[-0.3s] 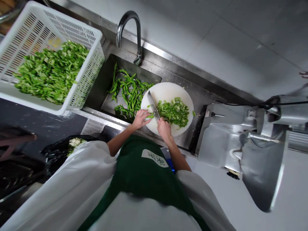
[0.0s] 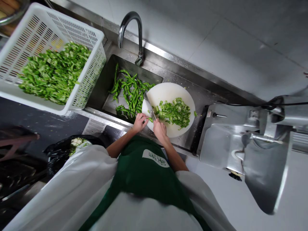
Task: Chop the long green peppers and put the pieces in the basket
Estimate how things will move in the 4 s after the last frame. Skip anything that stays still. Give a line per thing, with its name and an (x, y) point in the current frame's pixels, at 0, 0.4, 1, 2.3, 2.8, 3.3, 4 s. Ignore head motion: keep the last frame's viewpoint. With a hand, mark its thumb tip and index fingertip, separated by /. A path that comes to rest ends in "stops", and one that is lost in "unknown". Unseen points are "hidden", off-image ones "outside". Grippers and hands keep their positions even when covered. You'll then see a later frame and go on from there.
steel cleaver: (150, 108) (159, 111) (154, 109) (162, 112) (171, 112) (179, 112) hidden
long green pepper bunch: (150, 119) (156, 122) hidden hidden hidden hidden hidden
small pile of chopped green pepper: (174, 112) (174, 112) (174, 112) (174, 112) (180, 116) (174, 114) (185, 113)
left hand: (148, 120)/(149, 118) (154, 120)/(155, 119) (153, 122)/(154, 123) (159, 124)/(159, 123) (171, 123)/(169, 106) (170, 124)/(169, 107) (173, 125)/(172, 111)
right hand: (156, 122)/(157, 122) (163, 124)/(163, 125) (159, 124)/(160, 124) (164, 124)/(163, 125) unknown

